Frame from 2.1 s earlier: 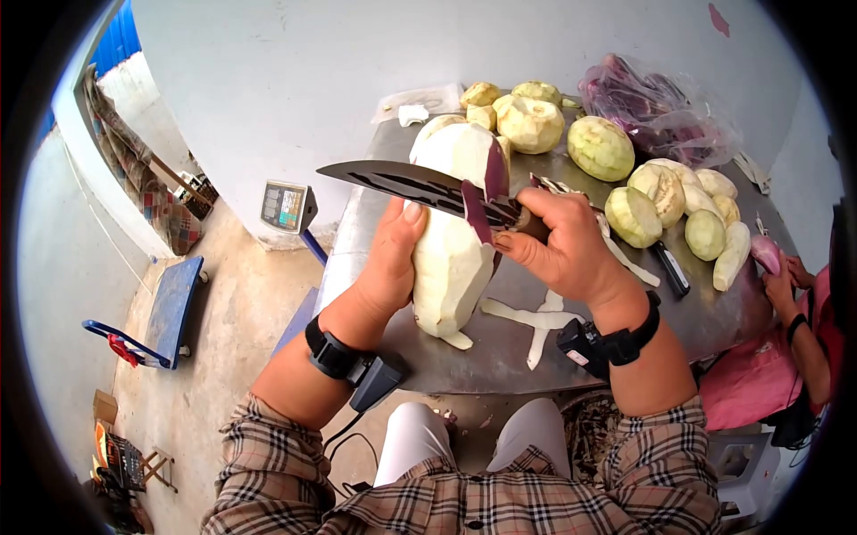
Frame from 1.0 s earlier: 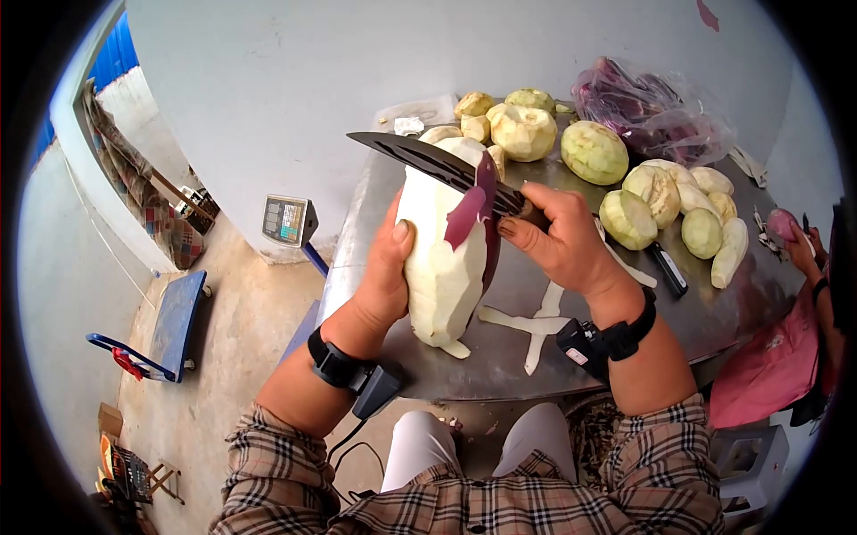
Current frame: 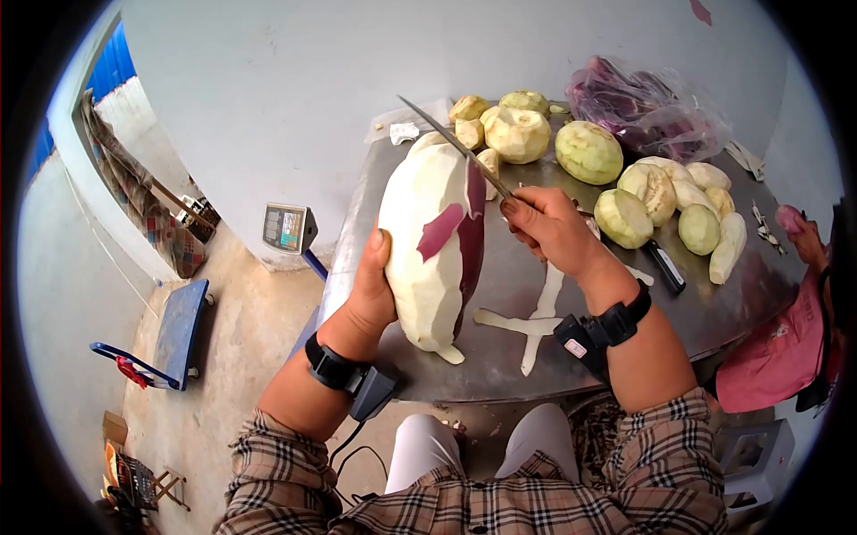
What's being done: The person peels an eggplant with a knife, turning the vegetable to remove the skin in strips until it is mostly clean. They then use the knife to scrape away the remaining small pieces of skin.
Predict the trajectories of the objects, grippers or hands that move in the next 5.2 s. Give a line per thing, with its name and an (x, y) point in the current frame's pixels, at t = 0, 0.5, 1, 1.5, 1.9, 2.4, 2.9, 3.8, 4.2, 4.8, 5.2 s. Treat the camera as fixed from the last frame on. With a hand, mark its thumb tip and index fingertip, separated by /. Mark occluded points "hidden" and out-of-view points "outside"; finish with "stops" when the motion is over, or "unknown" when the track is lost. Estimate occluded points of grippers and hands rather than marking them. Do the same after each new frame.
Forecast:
large partly peeled eggplant: (431, 246) (428, 243) (433, 241) (439, 252) (434, 247) (406, 219) (399, 214) (394, 210) (393, 208) stops
large dark-bladed knife with wooden handle: (469, 156) (473, 147) (473, 157) (471, 165) (467, 163) (475, 162) (480, 157) (486, 158) (482, 157) (493, 155) (497, 160)
left hand: (376, 228)/(427, 197) (369, 203)/(435, 198) (397, 205)/(440, 198) (410, 211)/(443, 205) (404, 210)/(433, 198) (392, 212)/(377, 167) (395, 216)/(363, 162) unknown
right hand: (500, 202)/(517, 229) (494, 201)/(520, 218) (507, 201)/(529, 188) (508, 203)/(522, 179) (506, 207)/(518, 179) (514, 203)/(527, 179) (521, 196)/(535, 173) (527, 192)/(537, 168) (531, 188)/(542, 166) (536, 187)/(547, 167) (542, 187)/(550, 167)

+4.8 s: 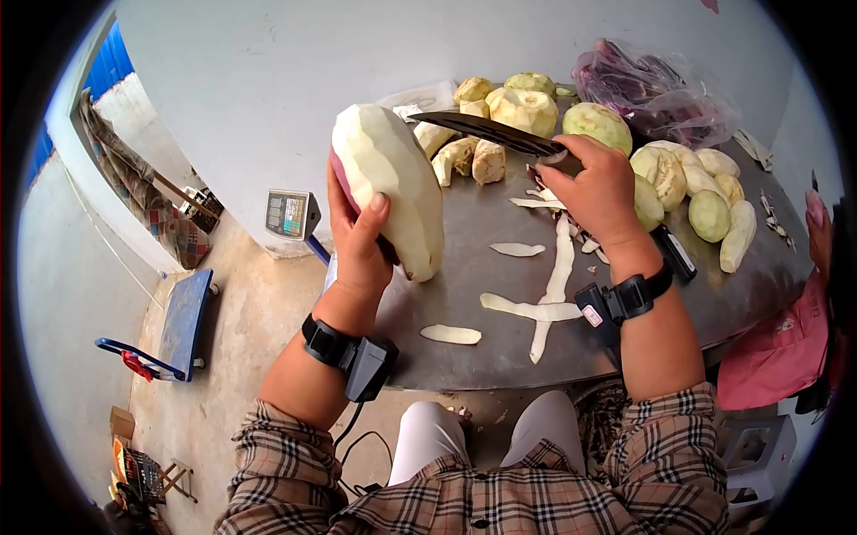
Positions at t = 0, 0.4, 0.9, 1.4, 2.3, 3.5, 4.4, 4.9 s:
large partly peeled eggplant: (392, 190) (388, 191) (390, 204) (404, 216) (384, 201) (387, 202) (400, 210) (399, 215)
large dark-bladed knife with wooden handle: (498, 134) (502, 139) (493, 121) (440, 195) (389, 271) (388, 278) (392, 278) (408, 262)
left hand: (382, 193)/(353, 142) (366, 193)/(360, 147) (336, 181)/(392, 155) (353, 183)/(393, 163) (326, 189)/(374, 161) (332, 189)/(377, 161) (358, 176)/(402, 168) (350, 176)/(399, 166)
right hand: (544, 167)/(555, 147) (550, 168)/(558, 147) (526, 176)/(534, 158) (495, 241)/(508, 212) (447, 288)/(459, 256) (449, 291)/(464, 259) (454, 284)/(469, 249) (468, 278)/(489, 249)

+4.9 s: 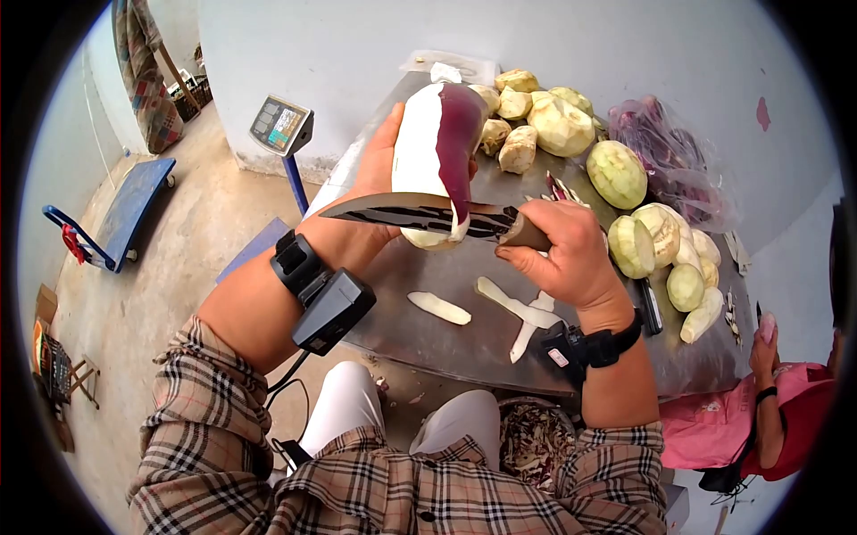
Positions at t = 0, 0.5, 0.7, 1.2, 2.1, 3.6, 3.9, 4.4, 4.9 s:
large partly peeled eggplant: (437, 163) (445, 159) (441, 154) (439, 154) (451, 166) (459, 175) (464, 170) (464, 176) (470, 181)
large dark-bladed knife with wooden handle: (438, 215) (422, 235) (421, 233) (417, 238) (422, 222) (489, 154) (442, 197) (460, 174) (476, 163)
left hand: (403, 102)/(462, 116) (403, 99)/(471, 122) (398, 97)/(470, 116) (393, 98)/(466, 115) (403, 100)/(472, 118) (409, 110)/(480, 127) (418, 109)/(485, 130) (417, 108)/(488, 128) (430, 119)/(487, 145)
right hand: (498, 256)/(526, 236) (488, 269)/(520, 246) (485, 267)/(516, 246) (483, 271)/(515, 248) (485, 260)/(515, 239) (527, 217)/(553, 210) (495, 244)/(525, 228) (509, 229)/(541, 220) (517, 222)/(548, 214)

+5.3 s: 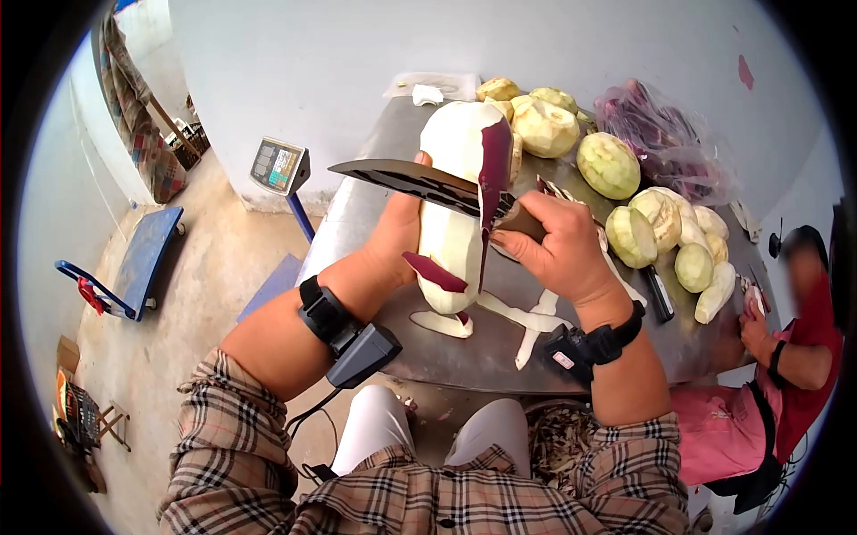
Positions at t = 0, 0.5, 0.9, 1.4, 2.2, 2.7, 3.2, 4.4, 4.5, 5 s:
large partly peeled eggplant: (458, 205) (453, 198) (458, 203) (454, 200) (459, 197) (459, 198) (454, 200) (415, 173) (416, 177) (413, 183)
large dark-bladed knife with wooden handle: (439, 189) (453, 181) (437, 191) (450, 175) (462, 157) (486, 141) (500, 135) (540, 121) (541, 121) (524, 134)
left hand: (418, 152)/(471, 171) (406, 149)/(460, 158) (410, 145)/(472, 160) (411, 158)/(461, 160) (403, 158)/(458, 151) (413, 165)/(450, 153) (394, 163)/(445, 152) (355, 134)/(417, 126) (361, 135)/(419, 127) (359, 134)/(415, 133)
right hand: (492, 236)/(526, 225) (503, 231)/(535, 221) (494, 237)/(524, 224) (500, 231)/(529, 220) (509, 223)/(541, 220) (525, 211)/(547, 214) (535, 207)/(547, 211) (556, 181)/(569, 188) (559, 181)/(572, 187) (544, 194)/(556, 197)

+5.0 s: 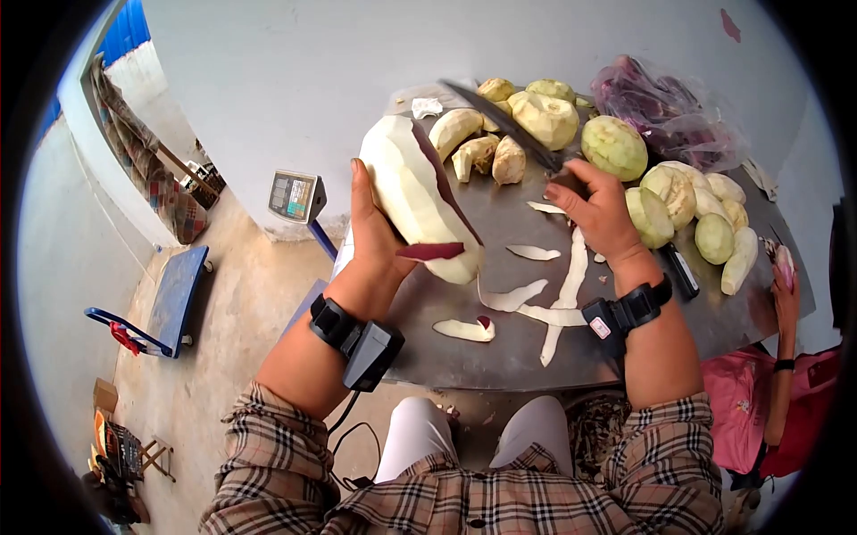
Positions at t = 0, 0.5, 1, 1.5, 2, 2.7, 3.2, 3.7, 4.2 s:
large partly peeled eggplant: (418, 198) (431, 200) (436, 204) (407, 192) (406, 177) (407, 184) (417, 187) (419, 184) (423, 193)
large dark-bladed knife with wooden handle: (516, 132) (451, 203) (470, 177) (467, 185) (443, 224) (427, 247) (419, 257) (427, 253) (434, 247)
left hand: (358, 159)/(412, 150) (394, 158)/(423, 158) (387, 165)/(434, 161) (349, 165)/(396, 147) (360, 161)/(410, 146) (355, 162)/(417, 154) (372, 171)/(426, 158) (374, 167)/(438, 169) (378, 163)/(445, 164)
right hand: (544, 189)/(558, 189) (499, 252)/(509, 224) (518, 236)/(524, 226) (518, 235)/(529, 230) (500, 255)/(513, 240) (484, 273)/(502, 253) (478, 278)/(499, 253) (489, 272)/(505, 240) (492, 268)/(515, 245)

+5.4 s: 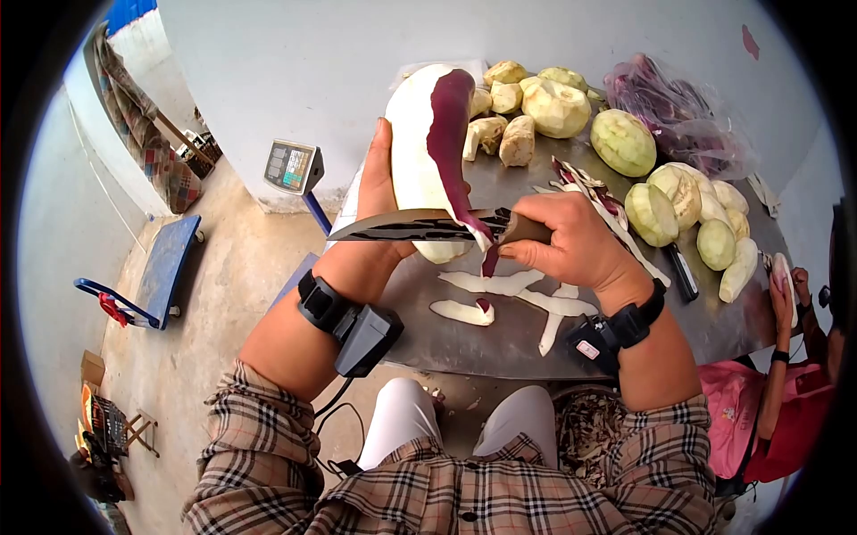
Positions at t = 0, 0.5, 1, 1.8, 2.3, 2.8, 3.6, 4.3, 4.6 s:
large partly peeled eggplant: (431, 163) (446, 172) (454, 175) (461, 180) (457, 181) (475, 187) (448, 163) (456, 178) (455, 180)
large dark-bladed knife with wooden handle: (439, 226) (443, 221) (448, 209) (455, 189) (468, 166) (489, 139) (473, 145) (452, 173) (474, 151)
left hand: (373, 119)/(446, 125) (389, 129)/(464, 140) (393, 130)/(472, 126) (404, 134)/(476, 138) (411, 141)/(468, 147) (423, 141)/(490, 161) (408, 138)/(452, 139) (407, 136)/(471, 148) (400, 138)/(470, 147)
right hand: (503, 254)/(524, 233) (505, 251)/(527, 230) (506, 243)/(533, 225) (510, 230)/(529, 209) (516, 215)/(538, 199) (530, 194)/(553, 193) (516, 205)/(509, 213) (499, 220)/(522, 209) (514, 204)/(536, 201)

